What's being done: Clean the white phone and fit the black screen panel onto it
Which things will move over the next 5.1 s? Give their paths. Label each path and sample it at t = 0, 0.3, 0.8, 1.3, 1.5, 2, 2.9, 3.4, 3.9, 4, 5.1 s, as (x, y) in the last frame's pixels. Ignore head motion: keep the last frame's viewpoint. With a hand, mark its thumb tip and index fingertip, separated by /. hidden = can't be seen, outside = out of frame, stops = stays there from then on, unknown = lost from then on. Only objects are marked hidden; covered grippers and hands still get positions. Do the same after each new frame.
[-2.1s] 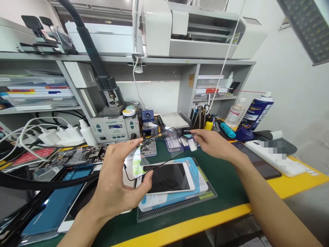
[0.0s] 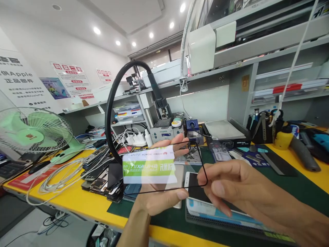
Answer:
black-framed glass screen panel: (163, 167) (167, 167) (170, 168) (171, 170) (171, 171) (171, 170) (173, 170) stops
left hand: (190, 198)/(170, 142) (194, 198)/(174, 143) (195, 198)/(175, 145) (197, 202)/(170, 143) (199, 205)/(178, 147) (194, 199)/(173, 144) (198, 199)/(179, 146) (196, 197)/(176, 147) (195, 193)/(173, 142) (196, 193)/(173, 142) (192, 192)/(183, 151)
right hand: (212, 190)/(201, 190) (212, 186)/(204, 189) (214, 186)/(213, 189) (217, 187)/(223, 180) (218, 188)/(226, 181) (218, 187)/(228, 180) (218, 187)/(227, 180) (214, 182)/(205, 181) (214, 182)/(214, 188) (215, 183)/(214, 187) (213, 180)/(213, 185)

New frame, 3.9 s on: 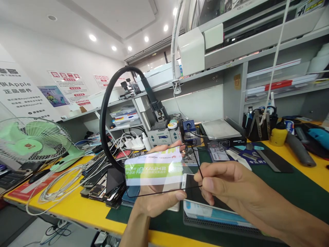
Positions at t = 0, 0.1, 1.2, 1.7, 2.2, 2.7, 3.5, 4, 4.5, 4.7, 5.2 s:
black-framed glass screen panel: (163, 171) (163, 171) (163, 171) (163, 172) (163, 170) (163, 170) (169, 176) (173, 180) stops
left hand: (185, 195)/(164, 145) (185, 196)/(164, 145) (182, 195)/(175, 153) (183, 196)/(167, 149) (185, 193)/(167, 150) (187, 194)/(173, 147) (194, 209)/(176, 154) (197, 216)/(183, 158) (195, 210)/(183, 157) (195, 210)/(183, 157) (192, 220)/(181, 158)
right hand: (202, 184)/(203, 190) (203, 185)/(203, 188) (201, 182)/(202, 186) (204, 189)/(201, 184) (199, 182)/(201, 185) (201, 177)/(197, 179) (213, 167)/(199, 168) (214, 157)/(200, 168) (213, 162)/(207, 177) (206, 168)/(216, 190) (217, 163)/(211, 177)

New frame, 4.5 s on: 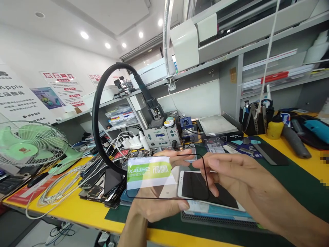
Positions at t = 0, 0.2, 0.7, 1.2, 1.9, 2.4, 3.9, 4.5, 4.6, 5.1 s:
left hand: (188, 210)/(176, 155) (188, 210)/(176, 155) (186, 220)/(174, 156) (185, 213)/(174, 156) (185, 220)/(175, 158) (192, 223)/(189, 165) (185, 234)/(179, 160) (189, 223)/(183, 159) (189, 223)/(183, 160) (185, 235)/(180, 159)
right hand: (207, 159)/(201, 175) (200, 166)/(210, 188) (211, 160)/(205, 174) (208, 166)/(203, 176) (201, 177)/(206, 180) (207, 159)/(203, 173) (208, 164)/(199, 172) (210, 166)/(205, 164) (209, 165)/(204, 163) (205, 163)/(200, 170)

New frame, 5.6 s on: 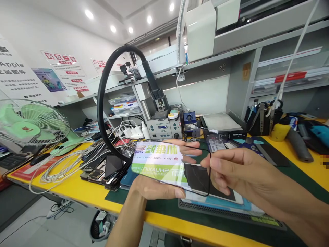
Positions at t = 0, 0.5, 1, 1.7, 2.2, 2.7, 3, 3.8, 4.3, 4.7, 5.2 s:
black-framed glass screen panel: (171, 165) (170, 164) (170, 165) (171, 164) (172, 165) (175, 167) (170, 167) (178, 131) (175, 137) (178, 138) (178, 139)
left hand: (188, 212)/(185, 144) (187, 208)/(185, 146) (187, 204)/(186, 145) (187, 200)/(189, 147) (188, 202)/(192, 152) (191, 205)/(196, 159) (187, 205)/(188, 141) (148, 119)/(190, 109) (152, 123)/(185, 118) (155, 123)/(191, 120) (157, 125)/(190, 120)
right hand: (208, 161)/(208, 175) (211, 158)/(224, 174) (212, 167)/(201, 168) (208, 158)/(212, 176) (198, 176)/(203, 158) (213, 153)/(213, 170) (207, 156)/(210, 173) (200, 163)/(196, 157) (188, 180)/(183, 161) (189, 177)/(185, 166) (187, 176)/(184, 168)

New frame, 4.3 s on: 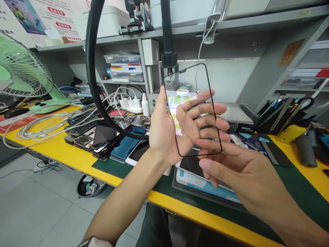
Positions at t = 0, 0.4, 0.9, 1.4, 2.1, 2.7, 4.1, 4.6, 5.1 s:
black-framed glass screen panel: (193, 111) (196, 114) (195, 116) (194, 116) (193, 116) (191, 115) (198, 116) (200, 117) (197, 118)
left hand: (163, 88)/(213, 88) (168, 87)/(218, 94) (170, 93)/(221, 92) (169, 93)/(217, 94) (168, 93)/(213, 91) (163, 94)/(208, 92) (168, 96)/(215, 91) (169, 96)/(218, 90) (163, 95)/(212, 85)
right hand: (199, 165)/(194, 143) (199, 162)/(194, 149) (199, 160)/(193, 151) (196, 163)/(192, 150) (196, 161)/(194, 157) (199, 153)/(196, 158) (193, 162)/(187, 150) (194, 160)/(187, 155) (191, 163)/(187, 159)

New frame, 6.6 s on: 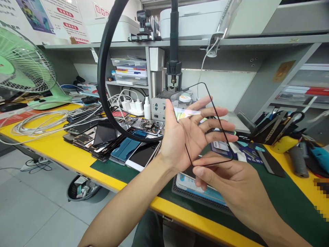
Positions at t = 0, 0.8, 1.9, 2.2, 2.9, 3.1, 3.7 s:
black-framed glass screen panel: (201, 124) (202, 125) (197, 122) (196, 123) (197, 123) (197, 122) (196, 119)
right hand: (193, 166)/(192, 169) (195, 171)/(196, 166) (197, 163)/(194, 170) (194, 162)/(194, 166) (189, 175)/(193, 174) (196, 164)/(193, 171) (193, 160)/(196, 172)

